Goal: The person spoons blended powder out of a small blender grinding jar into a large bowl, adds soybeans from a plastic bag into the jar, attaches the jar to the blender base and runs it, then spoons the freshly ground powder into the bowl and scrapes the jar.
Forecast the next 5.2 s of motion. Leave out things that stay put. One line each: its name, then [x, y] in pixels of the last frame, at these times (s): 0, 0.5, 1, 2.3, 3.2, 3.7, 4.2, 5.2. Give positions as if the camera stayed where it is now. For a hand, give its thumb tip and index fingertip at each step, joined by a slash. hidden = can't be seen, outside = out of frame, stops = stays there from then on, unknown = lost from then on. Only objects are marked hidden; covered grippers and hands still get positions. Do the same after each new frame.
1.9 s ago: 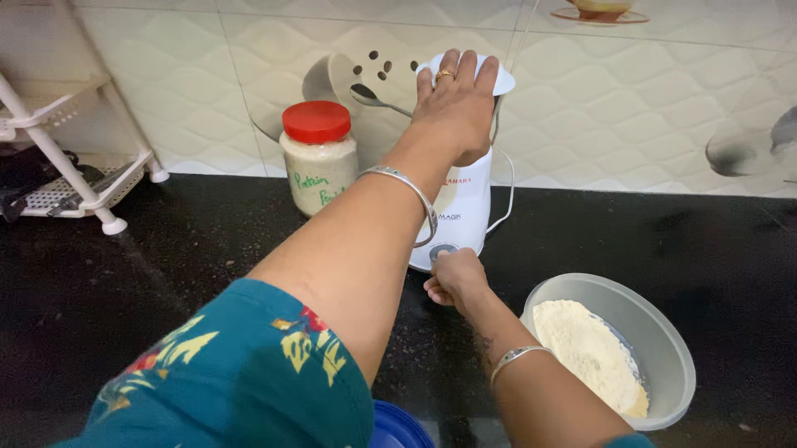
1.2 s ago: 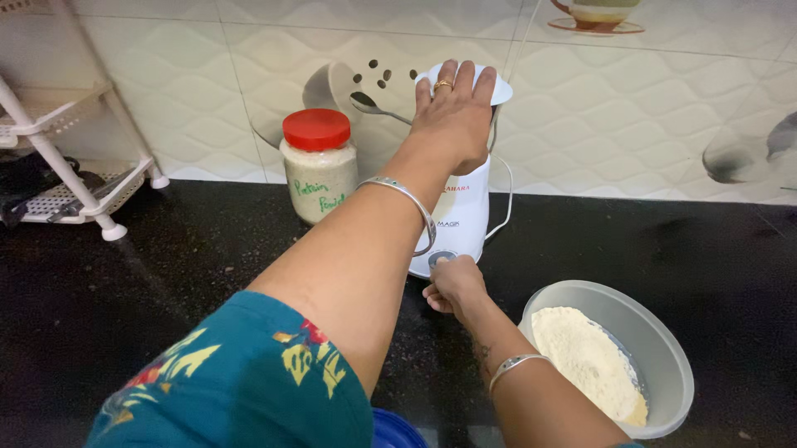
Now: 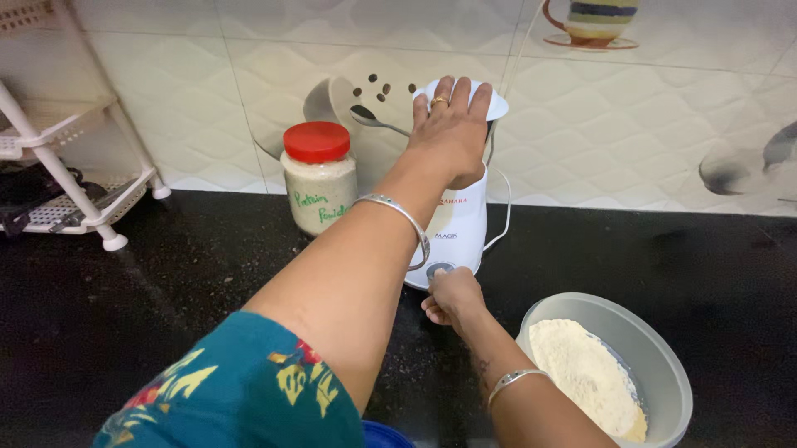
small steel grinding jar: [473, 144] [473, 144] [473, 144] [473, 144] [473, 144] [473, 144] [473, 144] [451, 146]
left hand: [461, 160]/[483, 84] [445, 166]/[482, 88] [445, 171]/[482, 90] [452, 168]/[480, 98] [455, 170]/[481, 97] [454, 171]/[482, 98] [454, 170]/[480, 98] [485, 150]/[466, 97]
right hand: [437, 270]/[430, 293] [438, 275]/[430, 298] [438, 273]/[430, 296] [437, 277]/[430, 301] [436, 276]/[436, 302] [436, 278]/[442, 296] [438, 262]/[456, 267] [426, 200]/[472, 192]

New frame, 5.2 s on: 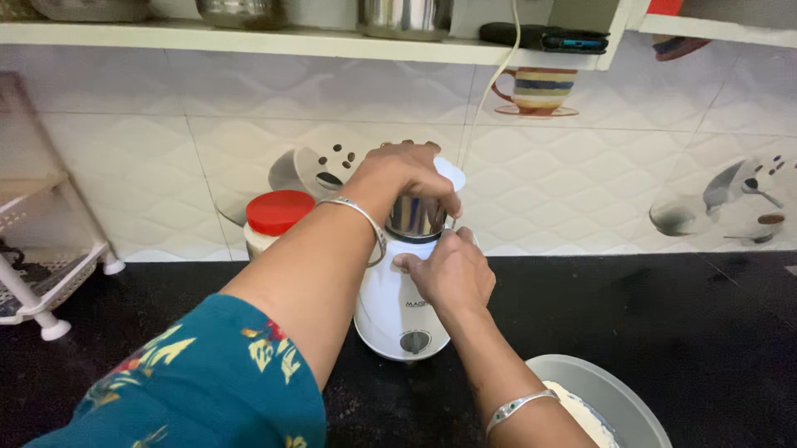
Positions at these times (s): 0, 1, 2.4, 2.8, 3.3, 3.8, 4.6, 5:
small steel grinding jar: [417, 212] [423, 201] outside outside outside outside [452, 435] [452, 435]
white grinding jar lid: [426, 172] [421, 155] [456, 441] [446, 413] [449, 424] [439, 407] outside outside
left hand: [449, 215]/[429, 162] [455, 194]/[430, 165] outside/[478, 385] outside/[464, 381] outside/[466, 386] outside/[457, 371] outside/[338, 389] outside
right hand: [396, 264]/[441, 252] [400, 263]/[440, 251] outside/[467, 432] outside outside outside/[458, 444] outside outside

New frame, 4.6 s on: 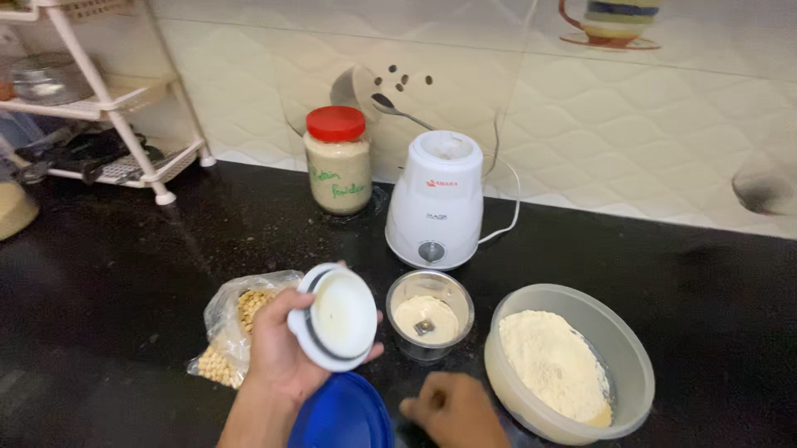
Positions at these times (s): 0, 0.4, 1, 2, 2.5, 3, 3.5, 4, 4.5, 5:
white grinding jar lid: [336, 317] [289, 385] [420, 304] [595, 285] [588, 279] [581, 281] [603, 284] [589, 285] [582, 278] [580, 276]
metal spoon: hidden hidden [646, 349] outside [754, 336] [729, 317] [747, 282] [694, 303] [720, 271] [690, 297]
left hand: [312, 297]/[346, 269] [244, 363]/[296, 331] [385, 275]/[411, 262] [577, 277]/[573, 251] [578, 269]/[577, 241] [572, 274]/[573, 249] [583, 268]/[589, 248] [576, 273]/[583, 251] [572, 267]/[576, 243] [573, 265]/[573, 240]
right hand: [407, 411]/[429, 414] outside [589, 319]/[580, 319] [703, 318]/[684, 302] [690, 352]/[659, 320] [673, 349]/[656, 317] [685, 323]/[667, 302] [675, 332]/[644, 309] [685, 333]/[664, 304] [670, 342]/[641, 313]

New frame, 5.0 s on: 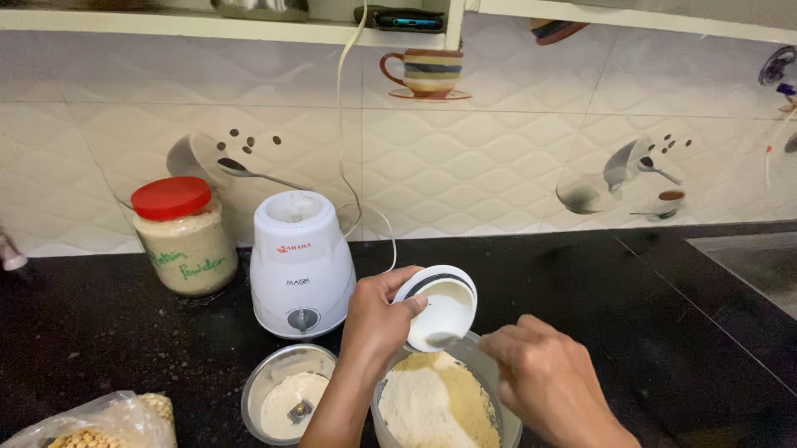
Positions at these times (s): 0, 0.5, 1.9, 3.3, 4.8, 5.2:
white grinding jar lid: [435, 307] [442, 305] [462, 289] [451, 302] [445, 294] [412, 339]
metal spoon: [468, 341] [483, 320] [506, 313] [474, 329] hidden [484, 346]
left hand: [426, 298]/[424, 273] [429, 299]/[427, 271] [445, 303]/[454, 264] [426, 302]/[428, 269] [431, 307]/[433, 270] [390, 344]/[372, 314]
right hand: [512, 354]/[486, 332] [517, 347]/[498, 325] [539, 340]/[519, 320] [519, 332]/[494, 314] [526, 371]/[508, 348] [511, 348]/[506, 336]

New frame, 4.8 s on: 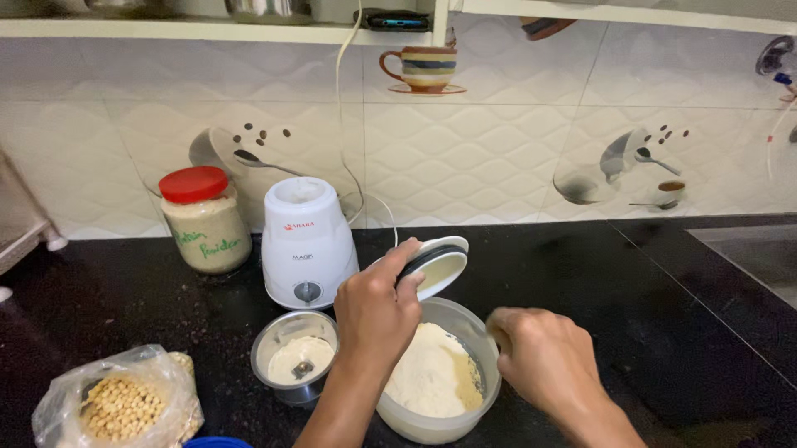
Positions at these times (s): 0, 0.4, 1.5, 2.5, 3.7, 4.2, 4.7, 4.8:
small steel grinding jar: [298, 356] [298, 356] [298, 356] [402, 271] [437, 239] [440, 235] [444, 230] [445, 231]
white grinding jar lid: [430, 268] [402, 308] outside hidden hidden hidden hidden hidden
metal spoon: hidden [470, 319] [306, 378] [443, 259] [475, 266] [469, 265] [480, 260] [483, 249]
left hand: [418, 279]/[420, 247] [382, 312]/[368, 286] [229, 402]/[217, 365] [382, 318]/[373, 309] [400, 280]/[402, 277] [403, 272]/[407, 271] [405, 265]/[409, 266] [406, 265]/[409, 267]
right hand: [505, 341]/[491, 321] [494, 321]/[490, 311] [331, 366]/[322, 366] [459, 284]/[448, 261] [504, 269]/[496, 255] [503, 264]/[492, 253] [504, 258]/[498, 248] [508, 254]/[502, 244]

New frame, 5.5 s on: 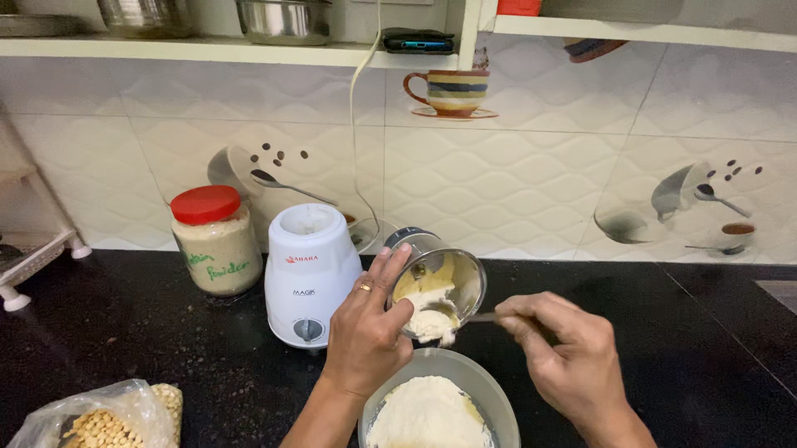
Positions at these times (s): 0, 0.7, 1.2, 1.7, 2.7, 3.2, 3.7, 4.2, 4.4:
small steel grinding jar: [433, 284] [440, 282] [447, 281] [450, 274] [451, 272] [454, 273] [457, 270] [459, 262] [457, 263]
metal spoon: [477, 317] [482, 295] [492, 303] [487, 295] [486, 320] [497, 304] [501, 292] [502, 290] [493, 301]
left hand: [393, 323]/[395, 318] [402, 318]/[408, 314] [413, 311]/[412, 313] [414, 302]/[412, 305] [418, 298]/[411, 303] [420, 301]/[416, 303] [423, 296]/[413, 302] [426, 291]/[416, 295] [423, 291]/[414, 293]
right hand: [510, 319]/[503, 305] [511, 325]/[487, 302] [522, 313]/[510, 299] [525, 312]/[511, 296] [532, 318]/[522, 308] [523, 311]/[515, 298] [533, 307]/[525, 295] [534, 305]/[516, 286] [529, 312]/[513, 295]

